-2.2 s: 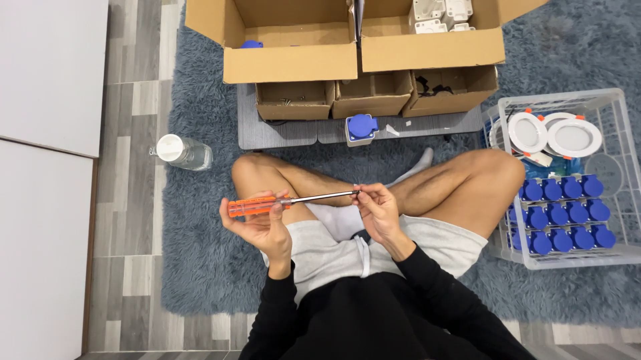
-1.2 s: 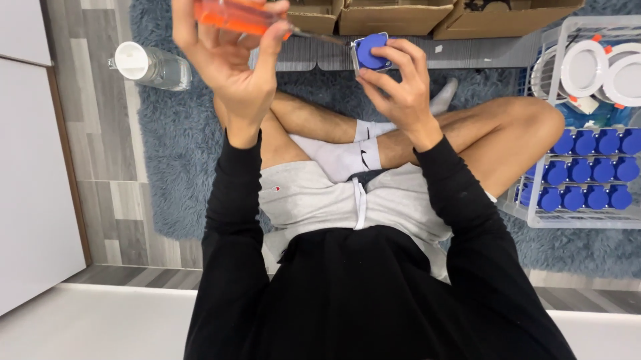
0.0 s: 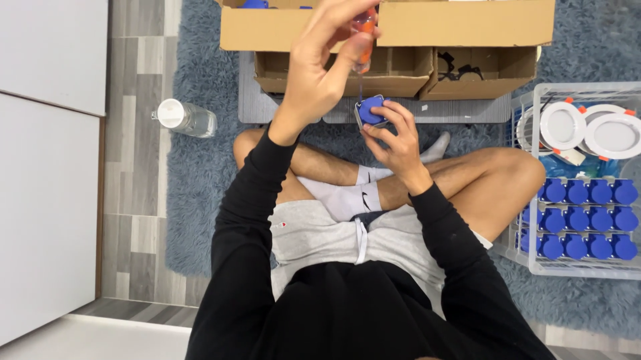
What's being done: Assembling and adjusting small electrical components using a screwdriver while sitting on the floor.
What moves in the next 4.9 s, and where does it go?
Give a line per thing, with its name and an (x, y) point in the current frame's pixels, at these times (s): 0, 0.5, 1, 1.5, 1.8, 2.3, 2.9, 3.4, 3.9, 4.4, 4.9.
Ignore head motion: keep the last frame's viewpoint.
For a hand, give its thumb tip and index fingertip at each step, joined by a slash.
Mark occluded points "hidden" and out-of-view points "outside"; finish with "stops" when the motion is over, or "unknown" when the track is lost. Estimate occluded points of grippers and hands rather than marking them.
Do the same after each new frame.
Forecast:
left hand: (367, 40)/(372, 5) (354, 37)/(365, 2) (363, 43)/(368, 7) (370, 58)/(366, 16) (359, 50)/(366, 14) (371, 56)/(366, 12) (358, 47)/(361, 8) (355, 47)/(355, 4) (352, 47)/(361, 10) (365, 55)/(360, 13) (361, 51)/(354, 6)

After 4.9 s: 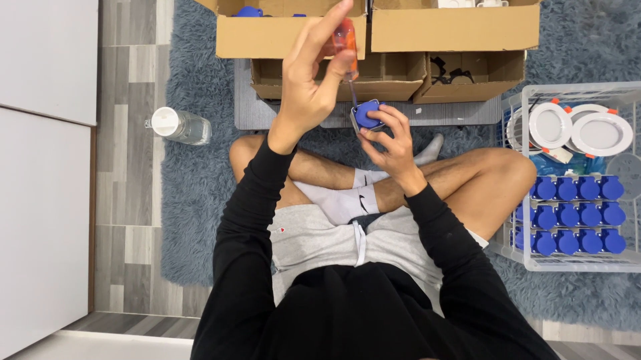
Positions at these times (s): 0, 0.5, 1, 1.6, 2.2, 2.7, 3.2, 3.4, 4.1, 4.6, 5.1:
orange-handled screwdriver: (349, 60) (348, 66) (348, 65) (348, 65) (347, 64) (346, 65) (345, 65) (344, 65) (344, 63) (343, 65) (338, 171)
left hand: (355, 55)/(348, 12) (343, 54)/(351, 19) (360, 63)/(348, 23) (354, 61)/(347, 19) (342, 56)/(342, 18) (360, 67)/(347, 24) (343, 60)/(341, 21) (360, 69)/(343, 24) (357, 66)/(341, 23) (356, 75)/(334, 23) (342, 175)/(350, 147)
right hand: (361, 136)/(364, 136) (362, 135)/(365, 136) (361, 135)/(364, 136) (361, 135)/(364, 136) (361, 135)/(364, 136) (360, 136)/(364, 137) (361, 135)/(363, 136) (361, 135)/(364, 137) (361, 135)/(365, 136) (363, 134)/(367, 134) (357, 135)/(378, 110)

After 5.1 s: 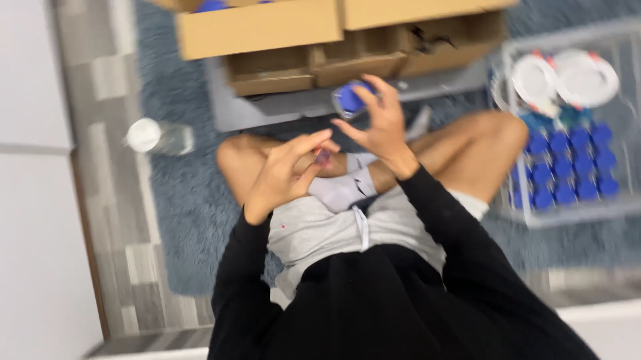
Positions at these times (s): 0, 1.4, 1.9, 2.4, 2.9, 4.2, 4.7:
orange-handled screwdriver: (322, 159) (371, 151) (355, 138) stops
assembled blue and white socket: (352, 99) (535, 208) (519, 206) (530, 205) stops
left hand: (327, 161)/(331, 132) (362, 156)/(373, 147) (342, 131)/(356, 111) outside (246, 22)/(244, 22) (322, 136)/(330, 129) (333, 129)/(337, 123)
right hand: (337, 115)/(353, 86) (522, 210)/(528, 198) (512, 190)/(521, 189) (491, 142)/(506, 129) (455, 138)/(483, 118) (409, 49)/(420, 55) (417, 56)/(417, 50)

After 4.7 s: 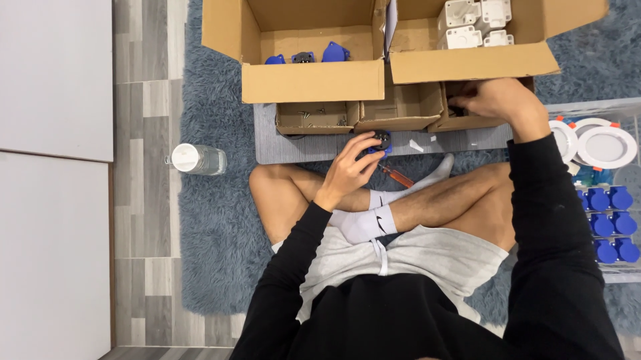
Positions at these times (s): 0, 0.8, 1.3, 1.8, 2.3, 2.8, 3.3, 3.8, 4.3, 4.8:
thin black gasket: hidden hidden (392, 175) (384, 171) (383, 143) (382, 139) (384, 145) (381, 144) stops
left hand: (377, 160)/(382, 155) (394, 175)/(389, 154) (380, 176)/(383, 168) (371, 164)/(376, 164) (372, 152)/(376, 145) (371, 144)/(378, 143) (376, 151)/(378, 150) (385, 163)/(369, 145) (381, 167)/(363, 138) (382, 167)/(362, 137)
right hand: (461, 101)/(462, 95) (467, 150)/(472, 141) (401, 175)/(403, 168) (393, 169)/(393, 170) (395, 149)/(393, 146) (391, 141)/(390, 141) (395, 151)/(391, 152) (396, 150)/(393, 151) (394, 158)/(388, 156) (392, 159)/(389, 157)

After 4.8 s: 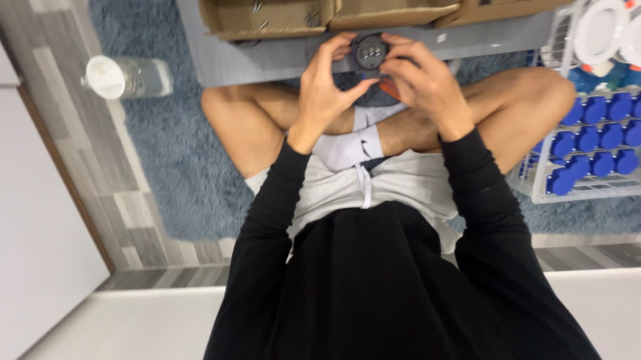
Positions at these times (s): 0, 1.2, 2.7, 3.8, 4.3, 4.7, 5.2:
blue socket cover with black terminal back: (370, 53) (329, 125) (378, 153) (341, 170) (343, 175) (336, 155) (335, 159)
thin black gasket: (370, 53) (328, 121) hidden hidden hidden hidden hidden
white plastic socket housing: hidden hidden (392, 142) (347, 147) (339, 151) (343, 136) (342, 144)
left hand: (375, 81)/(348, 37) (305, 126)/(321, 102) (389, 169)/(391, 114) (346, 173)/(345, 118) (346, 163)/(342, 124) (343, 154)/(339, 116) (340, 152)/(340, 122)

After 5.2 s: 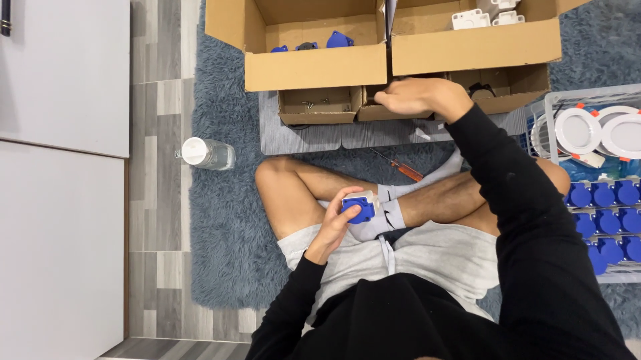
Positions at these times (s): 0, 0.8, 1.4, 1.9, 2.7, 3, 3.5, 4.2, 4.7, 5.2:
orange-handled screwdriver: (399, 166) (399, 166) (399, 166) (399, 166) (399, 166) (399, 166) (400, 162) (402, 157) (505, 153) (375, 100)
blue socket cover with black terminal back: (358, 209) (361, 208) (349, 203) (356, 201) (372, 208) (378, 207) (369, 149) (378, 127) (382, 129) (382, 129)
white plastic socket housing: (364, 200) (369, 200) (360, 196) (365, 192) (369, 193) (373, 192) (362, 157) (372, 138) stops
small white round plug: hidden hidden (418, 136) (381, 198) hidden hidden hidden hidden hidden hidden
left hand: (361, 205)/(362, 185) (364, 204)/(366, 187) (348, 192)/(357, 181) (356, 193)/(362, 179) (385, 213)/(371, 184) (390, 211)/(373, 181) (381, 165)/(365, 133) (386, 146)/(364, 114) (368, 189)/(360, 170) (373, 191)/(366, 174)
right hand: (373, 95)/(388, 108) (369, 97)/(371, 105) (419, 146)/(418, 128) (384, 205)/(378, 197) (385, 196)/(382, 196) (386, 179)/(380, 192) (380, 180)/(380, 169) (412, 165)/(414, 154) (532, 161)/(568, 138) (376, 108)/(394, 96)

